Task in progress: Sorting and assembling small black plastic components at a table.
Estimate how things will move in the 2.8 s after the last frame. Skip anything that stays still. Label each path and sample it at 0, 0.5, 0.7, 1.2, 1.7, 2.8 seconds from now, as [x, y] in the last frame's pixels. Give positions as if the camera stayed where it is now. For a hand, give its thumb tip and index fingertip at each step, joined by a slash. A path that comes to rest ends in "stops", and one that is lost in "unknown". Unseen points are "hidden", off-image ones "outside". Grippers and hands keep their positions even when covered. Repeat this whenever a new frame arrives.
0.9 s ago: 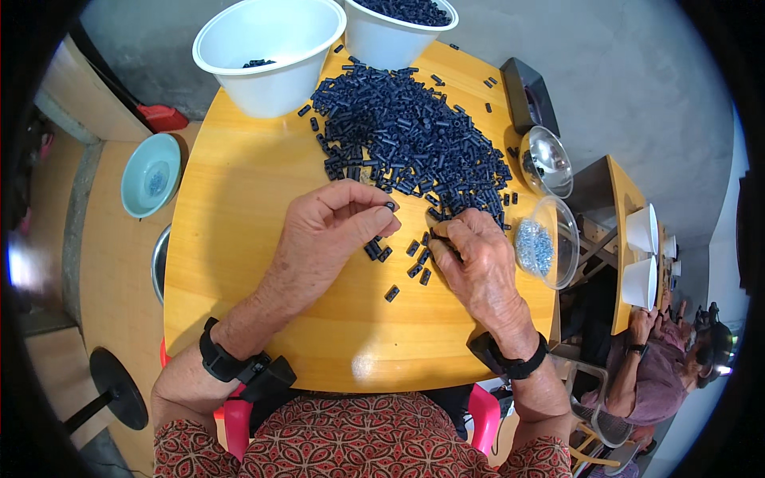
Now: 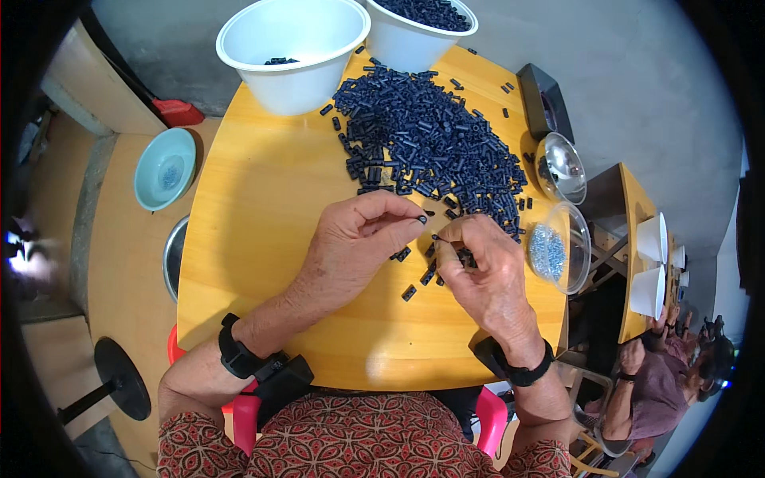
small black plastic housing: [422, 219] [430, 233] [436, 235] [435, 232] [440, 236] [442, 243]
small thin black plastic piece: [436, 238] [440, 234] [447, 236] stops
left hand: [415, 230]/[419, 218] [423, 244]/[429, 229] [424, 247]/[430, 232] [428, 243]/[433, 230] [429, 248]/[432, 235] [434, 252]/[438, 242]
right hand: [447, 248]/[451, 241] [443, 242]/[447, 235] [445, 247]/[452, 235] [451, 244]/[455, 227] [460, 239]/[461, 222] [448, 244]/[452, 231]

